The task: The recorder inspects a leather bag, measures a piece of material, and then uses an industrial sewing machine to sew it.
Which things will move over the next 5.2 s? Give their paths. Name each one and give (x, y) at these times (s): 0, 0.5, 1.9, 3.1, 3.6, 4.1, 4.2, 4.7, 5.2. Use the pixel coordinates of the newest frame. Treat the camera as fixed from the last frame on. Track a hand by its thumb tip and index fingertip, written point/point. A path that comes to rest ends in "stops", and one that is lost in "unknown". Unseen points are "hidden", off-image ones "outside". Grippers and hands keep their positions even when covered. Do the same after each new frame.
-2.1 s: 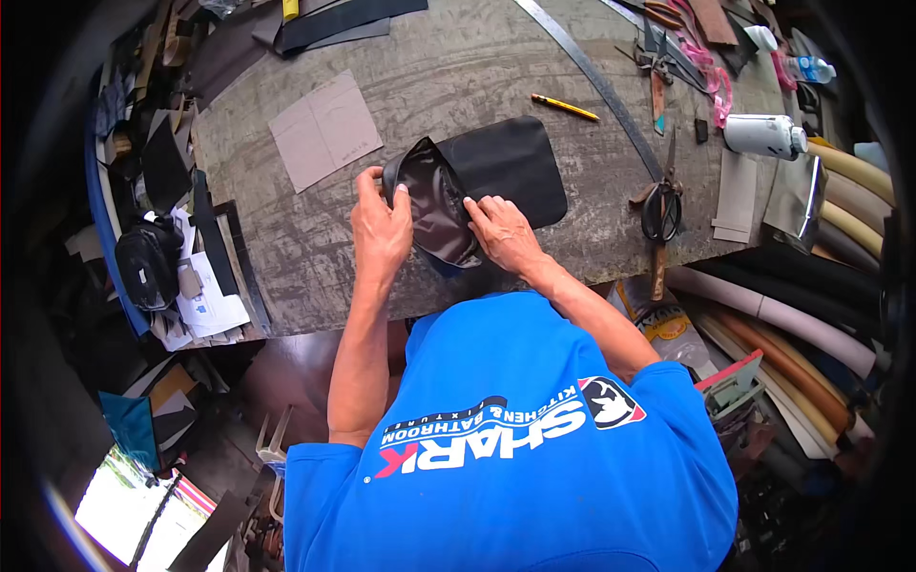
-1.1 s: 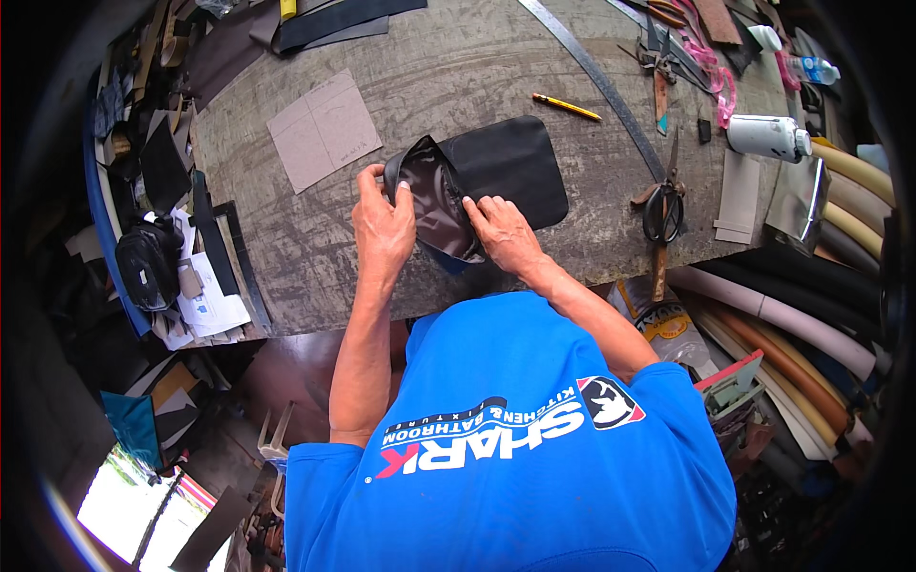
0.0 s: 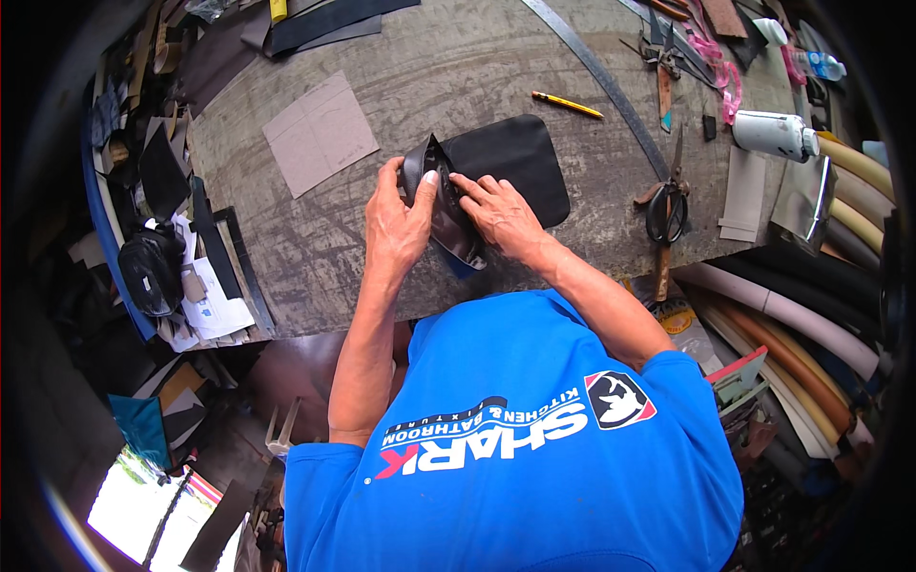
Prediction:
black leather zippered bag: (447, 200) (449, 204) (440, 213) stops
left hand: (434, 174)/(407, 163) (439, 176)/(411, 157) (431, 149)/(434, 142) (433, 146)/(438, 147) (432, 141)/(434, 136) (434, 138)/(433, 131) (436, 139)/(433, 132) stops
right hand: (486, 221)/(473, 205) (474, 214)/(464, 201) (469, 207)/(457, 184) stops

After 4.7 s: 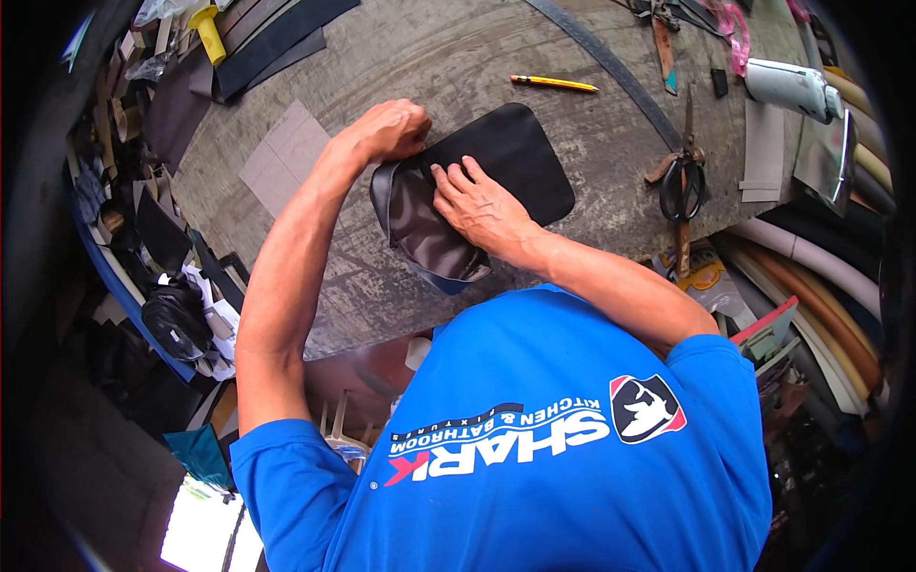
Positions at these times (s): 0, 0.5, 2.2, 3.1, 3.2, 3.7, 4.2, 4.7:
black leather zippered bag: (428, 222) (433, 221) (472, 196) (442, 192) (444, 190) (452, 182) (440, 189) (434, 192)
left hand: (419, 144)/(415, 137) (424, 141)/(419, 134) (451, 259)/(438, 232) (466, 236)/(453, 232) (469, 234)/(460, 229) (479, 233)/(473, 236) (473, 232)/(472, 239) (470, 234)/(469, 241)
right hand: (461, 209)/(446, 186) (461, 212)/(447, 187) (458, 196)/(437, 174) (471, 161)/(441, 151) (470, 167)/(443, 153) (449, 164)/(431, 157) (437, 151)/(433, 150) (433, 154)/(429, 153)

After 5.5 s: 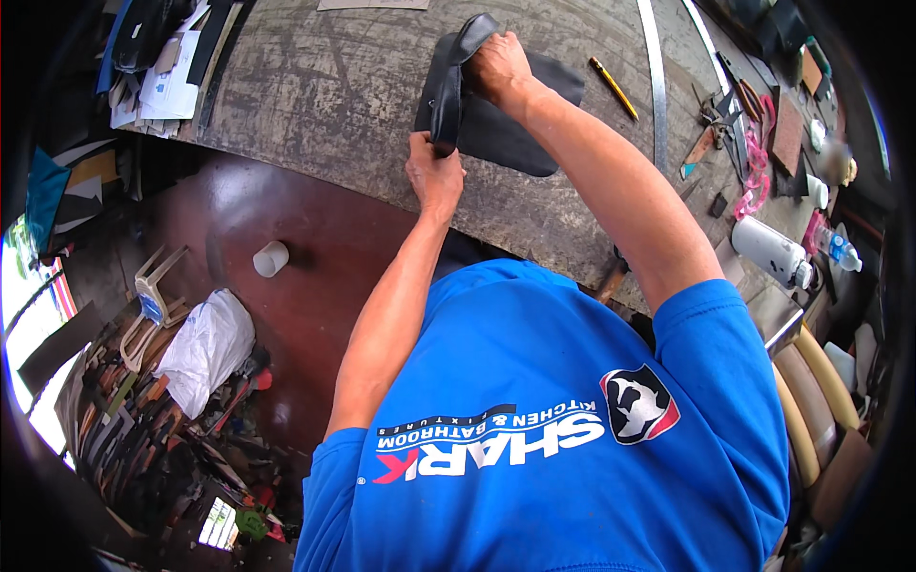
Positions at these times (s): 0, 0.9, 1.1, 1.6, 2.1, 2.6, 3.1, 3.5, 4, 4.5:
black leather zippered bag: (452, 86) (448, 87) (446, 87) (446, 88) (450, 91) (447, 84) (447, 87) (431, 90) (478, 100) (511, 105)
left hand: (453, 140)/(441, 142) (453, 141)/(445, 146) (452, 141)/(444, 147) (450, 144)/(443, 148) (451, 143)/(443, 148) (451, 143)/(441, 135) (450, 145)/(441, 142) (448, 153)/(448, 162) (453, 163)/(457, 166) (453, 120)/(447, 101)
right hand: (473, 68)/(467, 61) (472, 77)/(464, 69) (473, 78)/(465, 72) (468, 79)/(463, 70) (472, 82)/(465, 72) (478, 137)/(465, 115) (480, 157)/(461, 147) (486, 150)/(461, 143) (481, 152)/(460, 137) (483, 184)/(473, 136)

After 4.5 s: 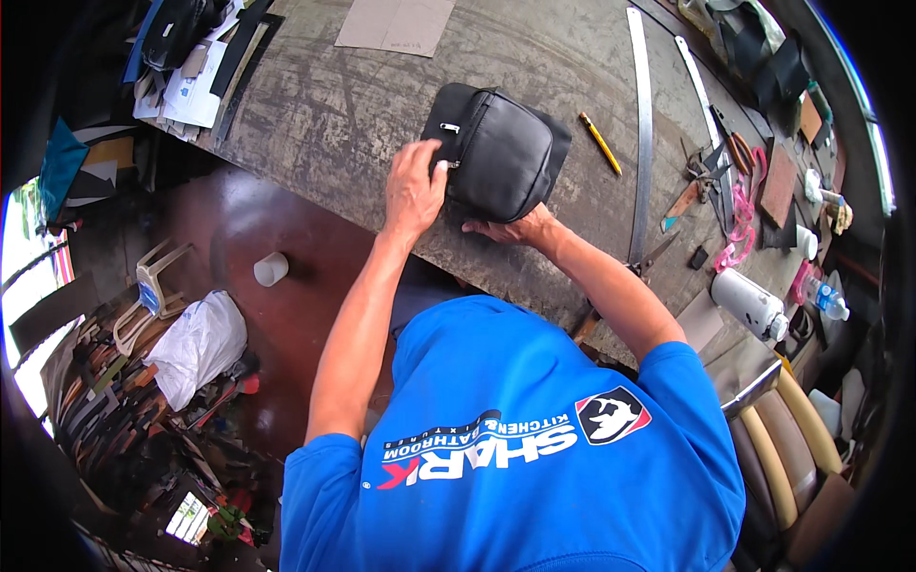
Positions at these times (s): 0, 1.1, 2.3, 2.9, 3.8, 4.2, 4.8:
left hand: (445, 166)/(442, 148) (483, 159)/(490, 122) (465, 159)/(486, 122) (467, 159)/(485, 121) (461, 159)/(480, 118) (457, 161)/(477, 121) (460, 164)/(470, 112)
right hand: (469, 228)/(463, 181) (465, 232)/(477, 184) (475, 233)/(484, 195) (528, 209)/(549, 206) (529, 188)/(566, 184) (535, 181)/(555, 176) (537, 183)/(557, 179)

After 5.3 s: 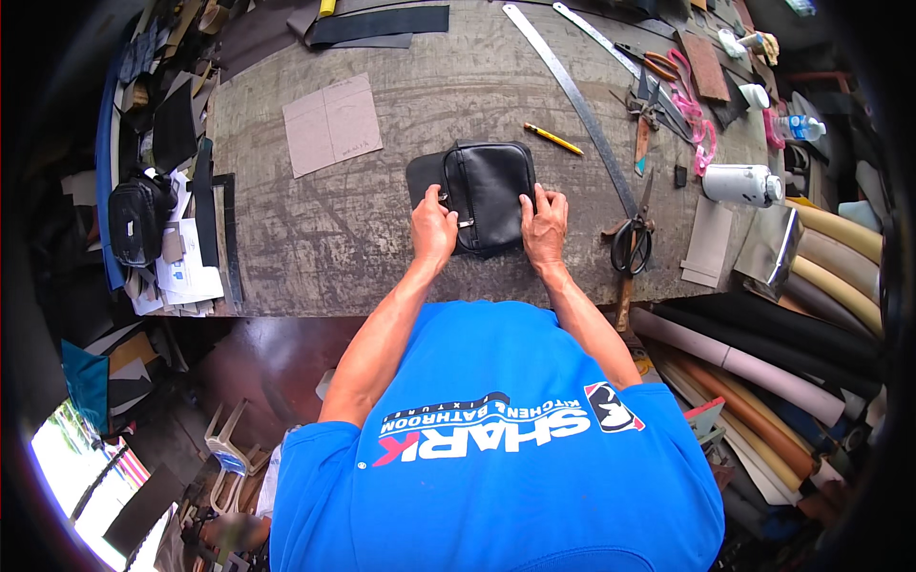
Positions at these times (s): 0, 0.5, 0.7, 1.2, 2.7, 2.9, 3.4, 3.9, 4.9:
left hand: (453, 212)/(440, 187) (448, 211)/(439, 185) (448, 212)/(439, 185) (450, 212)/(440, 184) (456, 211)/(457, 178) (458, 216)/(459, 181) (459, 222)/(454, 180) (445, 210)/(451, 181) (427, 190)/(454, 182)

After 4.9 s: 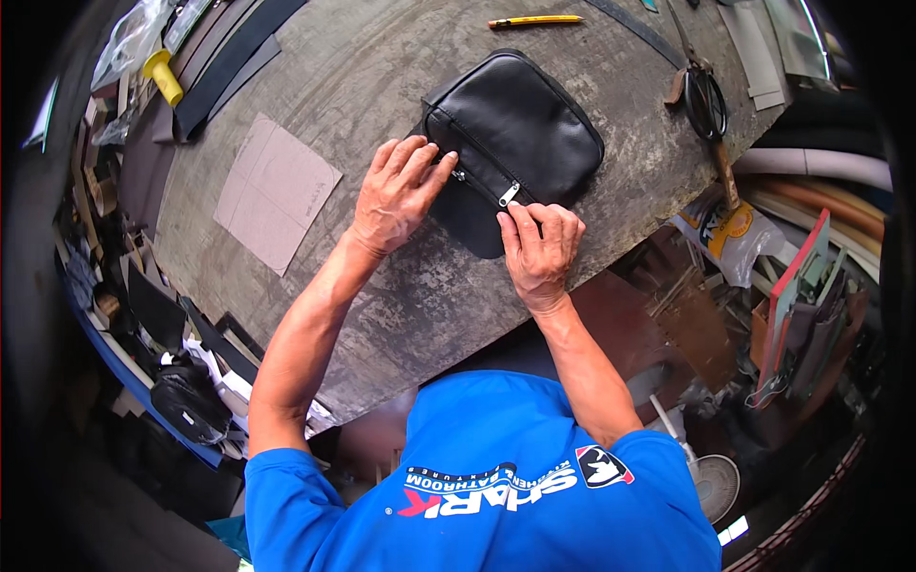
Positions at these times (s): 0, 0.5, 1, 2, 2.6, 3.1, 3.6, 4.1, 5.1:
left hand: (432, 182)/(456, 153) (427, 176)/(455, 154) (422, 180)/(446, 159) (429, 171)/(462, 148) (463, 187)/(465, 153) (479, 185)/(454, 150) (499, 186)/(454, 148) (495, 190)/(455, 151) (489, 199)/(449, 158)
right hand: (507, 217)/(515, 205) (509, 218)/(517, 204) (507, 216)/(518, 207) (507, 217)/(514, 207) (509, 209)/(512, 204) (504, 202)/(512, 200) (528, 219)/(514, 191) (624, 148)/(618, 127) (602, 92)/(584, 87)

